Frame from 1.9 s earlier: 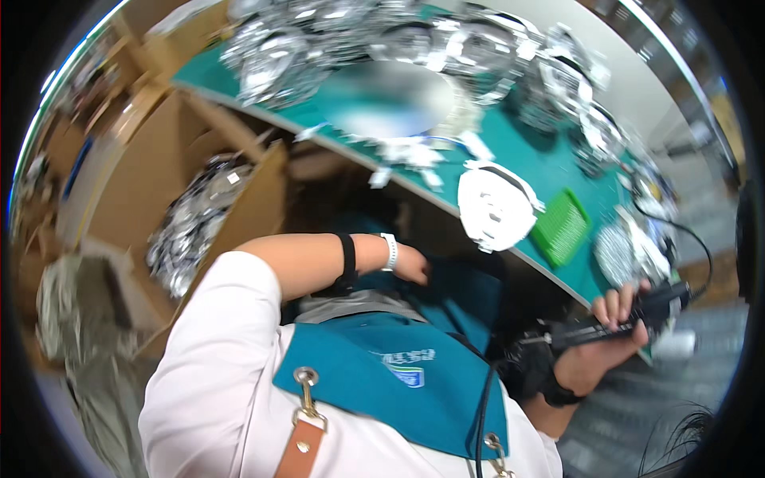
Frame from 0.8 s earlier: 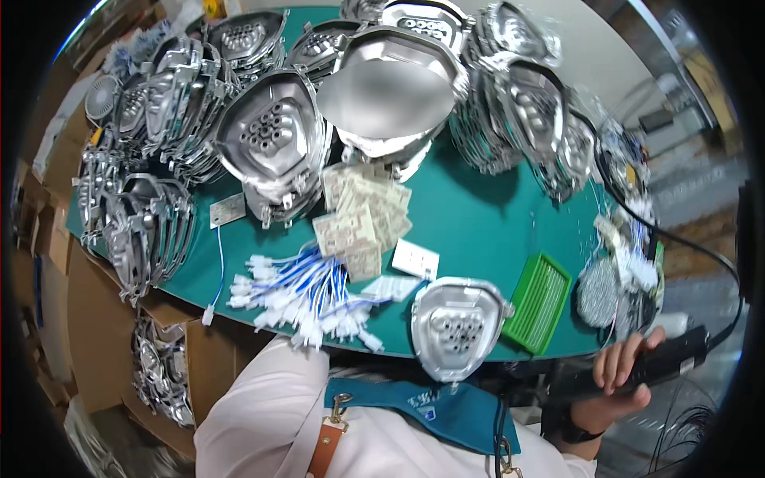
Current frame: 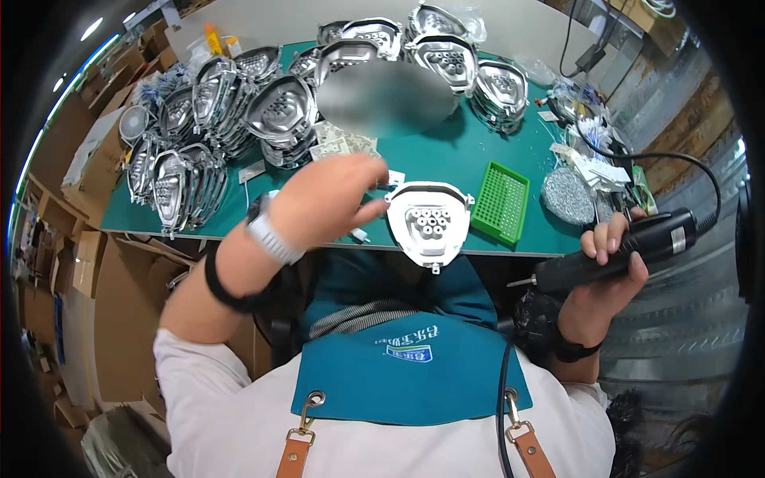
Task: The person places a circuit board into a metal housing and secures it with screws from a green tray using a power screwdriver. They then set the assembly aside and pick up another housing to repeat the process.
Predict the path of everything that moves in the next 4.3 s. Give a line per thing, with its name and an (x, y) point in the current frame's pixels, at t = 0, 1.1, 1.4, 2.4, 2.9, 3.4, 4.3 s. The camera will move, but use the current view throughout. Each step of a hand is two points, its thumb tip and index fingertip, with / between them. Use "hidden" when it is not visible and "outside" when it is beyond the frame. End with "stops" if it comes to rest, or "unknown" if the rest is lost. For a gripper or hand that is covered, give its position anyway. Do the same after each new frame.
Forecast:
black power screwdriver: (616, 252) (609, 199) (588, 182) (517, 233) (612, 163) (565, 144) (592, 163)
left hand: (381, 204)/(381, 184) (420, 215)/(430, 195) (414, 219)/(427, 200) (438, 239)/(436, 206) (435, 243)/(434, 211) stops
right hand: (642, 257)/(635, 203) (615, 191)/(621, 169) (587, 172)/(593, 153) (500, 258)/(502, 224) (631, 147)/(623, 123) (566, 138)/(568, 115) (623, 150)/(615, 131)

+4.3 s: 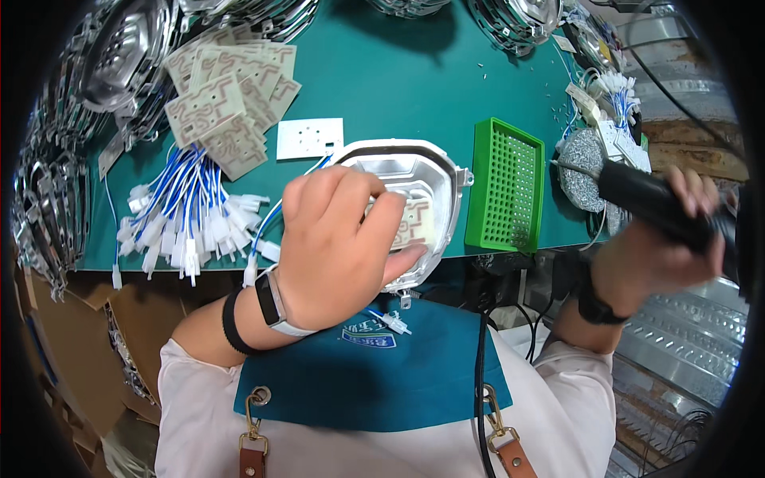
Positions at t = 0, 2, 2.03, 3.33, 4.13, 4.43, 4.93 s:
black power screwdriver: (669, 209) (669, 245) (671, 228) (625, 115) (597, 289) (577, 280) (553, 298)
left hand: (402, 248)/(398, 206) (417, 234)/(404, 203) (411, 235)/(398, 203) unknown
right hand: (717, 249)/(714, 197) (709, 280)/(714, 244) (708, 255)/(710, 218) (624, 97)/(632, 81) (643, 367)/(707, 220) (612, 349)/(675, 177) (573, 368)/(654, 178)

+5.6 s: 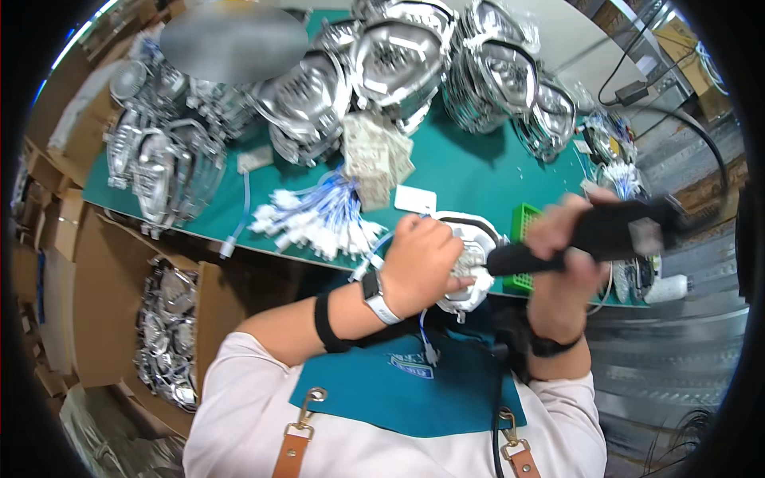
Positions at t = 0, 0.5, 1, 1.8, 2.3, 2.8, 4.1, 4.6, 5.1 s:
black power screwdriver: (586, 237) (609, 299) (590, 274) (587, 276) (587, 278) (587, 277) (584, 273) stops
silver metal housing: (461, 261) (477, 306) (140, 316) hidden hidden hidden hidden hidden hidden
circuit board with blue wire: (469, 259) (465, 303) hidden hidden hidden hidden hidden hidden hidden
stack of silver metal housings: (174, 173) (174, 173) (174, 173) (176, 168) (173, 155) (178, 159) (141, 184) (395, 169) (474, 193)
left hand: (465, 281)/(459, 254) (454, 331)/(462, 281) (132, 321)/(132, 313) (138, 180)/(148, 185) (133, 164)/(144, 161) (144, 163)/(161, 163) (100, 213)/(130, 169) (327, 156)/(368, 138) (458, 235)/(409, 138)
right hand: (581, 257)/(597, 191) (631, 304)/(631, 267) (605, 278)/(601, 250) (601, 278)/(595, 248) (601, 279)/(595, 247) (601, 278)/(595, 249) (601, 275)/(594, 243) stops

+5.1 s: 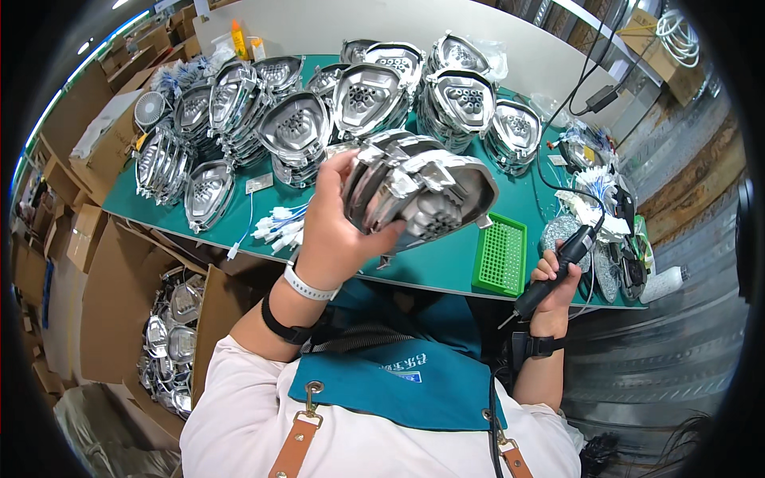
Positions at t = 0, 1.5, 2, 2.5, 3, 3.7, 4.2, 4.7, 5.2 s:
black power screwdriver: (555, 271) (557, 271) (556, 270) (592, 261) (586, 203) (568, 183) (564, 184) (606, 239) (571, 258)
stack of silver metal housings: (416, 191) (442, 226) (441, 247) (445, 241) stops
circuit board with blue wire: (387, 214) (387, 214) (387, 214) hidden hidden (350, 153) (409, 248) (452, 249) (453, 254)
left hand: (403, 223)/(360, 154) (412, 216)/(431, 221) (404, 272)/(395, 257) (374, 235)/(381, 218) (382, 235)/(395, 221) (337, 178)/(345, 169) (416, 255)/(428, 253) (444, 247)/(447, 218) (435, 265)/(445, 243)
right hand: (573, 266)/(561, 242) (576, 267)/(561, 241) (576, 266)/(561, 240) (613, 255)/(600, 222) (587, 187)/(593, 185) (559, 177)/(568, 164) (548, 184)/(561, 169) (650, 257)/(652, 199) (606, 293)/(621, 215)

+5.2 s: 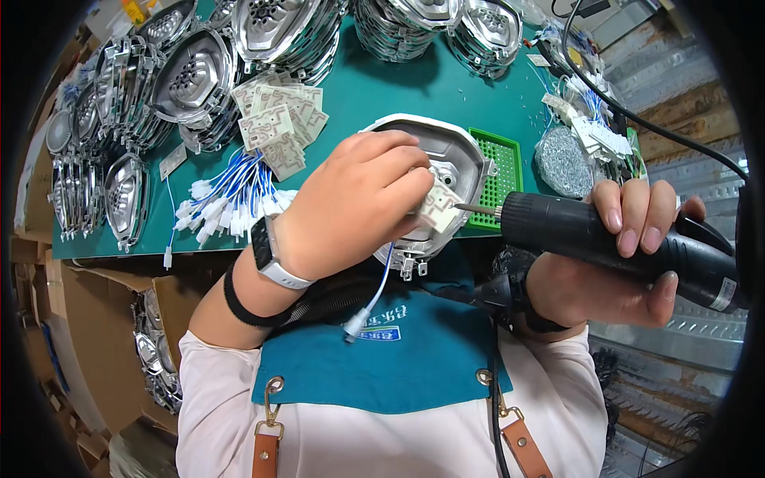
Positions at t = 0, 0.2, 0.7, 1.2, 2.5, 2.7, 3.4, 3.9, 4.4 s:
black power screwdriver: (622, 243) (608, 233) (599, 212) (599, 198) (582, 173) (605, 195) (594, 233) (598, 250) (599, 248)
circuit board with blue wire: (435, 204) (434, 194) (431, 198) (434, 200) (431, 198) (433, 199) (426, 191) (418, 202) (427, 194)
left hand: (411, 219)/(423, 192) (421, 214)/(421, 182) (418, 204)/(419, 185) (414, 198)/(417, 188) (409, 200)/(425, 183) (418, 212)/(427, 179) (424, 214)/(424, 171) (416, 222)/(415, 181) (431, 216)/(428, 175)
right hand: (662, 307)/(697, 202) (651, 300)/(691, 190) (653, 264)/(669, 159) (664, 230)/(662, 136) (653, 188)/(636, 103) (668, 226)/(661, 142) (628, 299)/(671, 168) (621, 337)/(684, 203) (621, 332)/(686, 192)

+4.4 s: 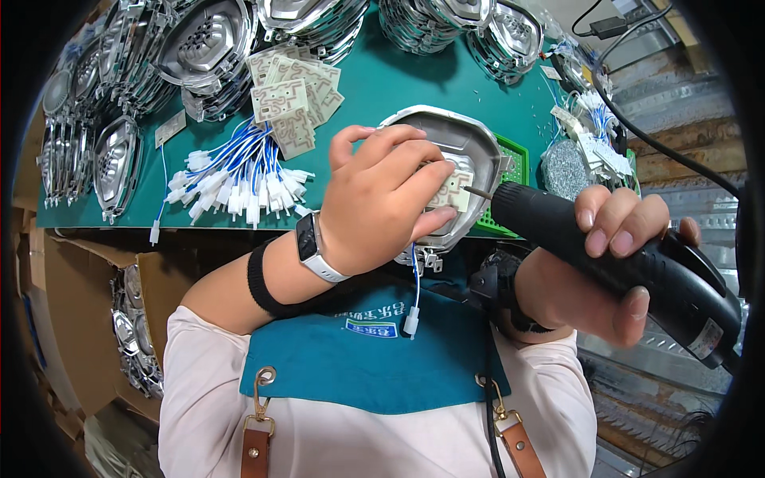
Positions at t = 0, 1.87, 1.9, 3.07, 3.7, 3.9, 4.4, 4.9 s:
black power screwdriver: (619, 259) (595, 125) (595, 125) (657, 205) (618, 241) (617, 238) (615, 230) (591, 230)
left hand: (443, 212)/(448, 170) (431, 216)/(435, 179) (431, 215)/(435, 179) (427, 212)/(432, 163) (426, 218)/(443, 193) (422, 222)/(446, 205) (429, 220)/(451, 173) (429, 215)/(443, 168)
right hand: (632, 337)/(697, 219) (596, 107)/(602, 98) (596, 107)/(602, 98) (700, 219)/(691, 165) (677, 292)/(690, 206) (674, 284)/(685, 193) (673, 284)/(682, 191) (630, 307)/(670, 191)

